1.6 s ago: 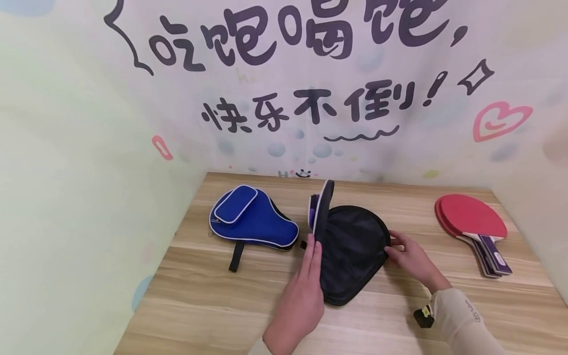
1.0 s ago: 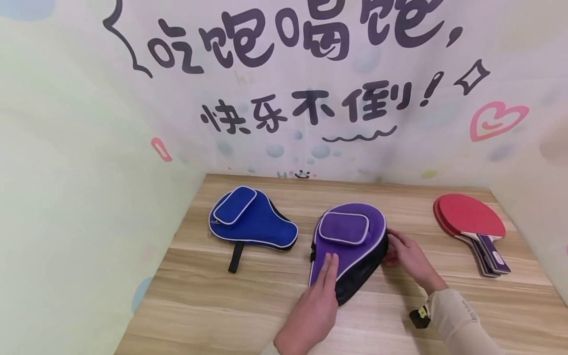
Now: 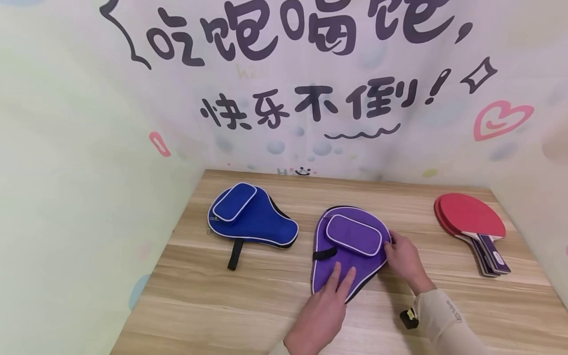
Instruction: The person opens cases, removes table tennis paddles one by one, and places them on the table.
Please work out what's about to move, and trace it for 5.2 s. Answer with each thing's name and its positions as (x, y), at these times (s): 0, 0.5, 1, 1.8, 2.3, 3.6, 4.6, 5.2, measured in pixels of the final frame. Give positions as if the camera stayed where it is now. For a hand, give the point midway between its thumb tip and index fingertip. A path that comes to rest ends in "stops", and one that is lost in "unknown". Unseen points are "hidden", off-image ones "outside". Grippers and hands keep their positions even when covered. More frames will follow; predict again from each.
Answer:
purple paddle case: (351, 249) (333, 242) stops
blue paddle case: (250, 217) (250, 217) (250, 217) (251, 217) (252, 217) (268, 214) (332, 249) (344, 260)
left hand: (347, 283) (314, 241) (233, 192) (234, 193) (234, 200) (252, 189) (325, 216) (343, 236)
right hand: (384, 235) (380, 226) (318, 222) (277, 226) (276, 228) (293, 236) (336, 290) (330, 304)

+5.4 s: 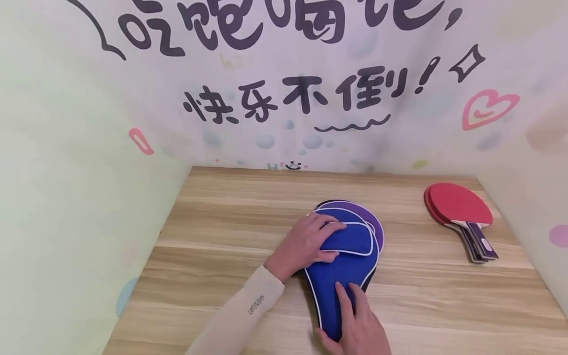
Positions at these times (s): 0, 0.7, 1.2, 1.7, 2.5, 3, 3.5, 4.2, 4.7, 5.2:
blue paddle case: (341, 261) (341, 267) (340, 271) (340, 270) (337, 263) (335, 266) (329, 266) stops
left hand: (340, 238) (341, 241) (341, 243) (344, 251) (356, 306) stops
right hand: (324, 306) (340, 281) (352, 210) (350, 215) (345, 215) (300, 227) (293, 237) (299, 233) (297, 238) (296, 233)

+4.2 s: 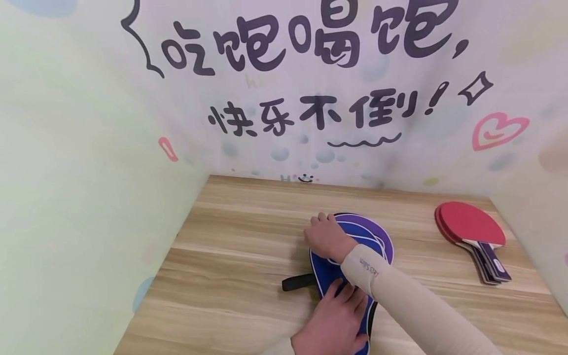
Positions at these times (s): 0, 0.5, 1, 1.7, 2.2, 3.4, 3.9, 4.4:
right hand: (310, 240) (308, 245) (308, 241) (309, 244) (311, 241) (317, 227) (320, 227) (339, 220)

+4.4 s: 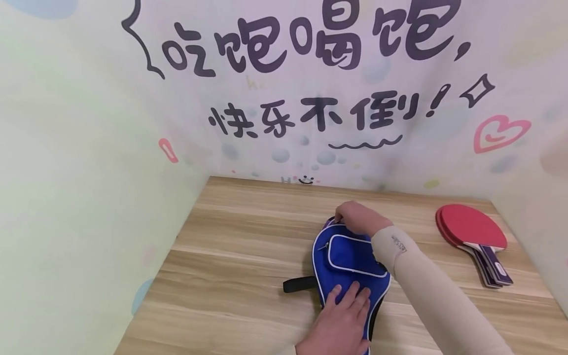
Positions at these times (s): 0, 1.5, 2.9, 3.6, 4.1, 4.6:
blue paddle case: (350, 274) (346, 270) (341, 249) stops
right hand: (340, 222) (393, 259) (345, 331) (334, 328) (380, 272) (376, 256)

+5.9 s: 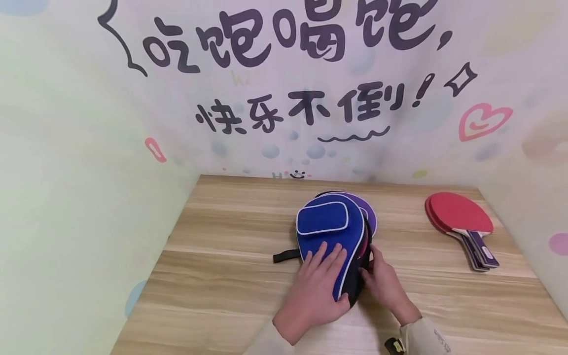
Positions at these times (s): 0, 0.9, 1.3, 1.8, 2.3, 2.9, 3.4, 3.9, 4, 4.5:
blue paddle case: (332, 243) (302, 258) (297, 261) (298, 261) (297, 261) (298, 267) (299, 266) (302, 260) stops
red paddle with purple handle: hidden (324, 238) (324, 238) (324, 238) (325, 238) (315, 243) (318, 239) (378, 212) (398, 213) (413, 226)
left hand: (346, 272) (286, 269) (266, 282) stops
right hand: (364, 256) (365, 256) (364, 256) (352, 259) (317, 277) (335, 276) (343, 265) (392, 244) (408, 244) (423, 255)

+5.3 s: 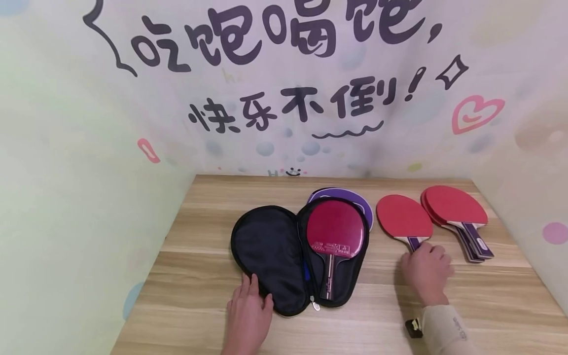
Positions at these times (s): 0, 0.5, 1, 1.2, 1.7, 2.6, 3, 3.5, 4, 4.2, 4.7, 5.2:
blue paddle case: (299, 256) (300, 257) (299, 256) (299, 256) (300, 255) (301, 254) (301, 254) (301, 255) (301, 255) (303, 253) (320, 252) (325, 248)
dark red paddle with dark handle: (335, 237) (335, 237) (335, 236) (337, 236) (359, 231) (440, 211) stops
right hand: (415, 255) (349, 262) (327, 286) (336, 291) (380, 273) (447, 252) (449, 248) (444, 256) (405, 240) (371, 242) (357, 243) (359, 243)

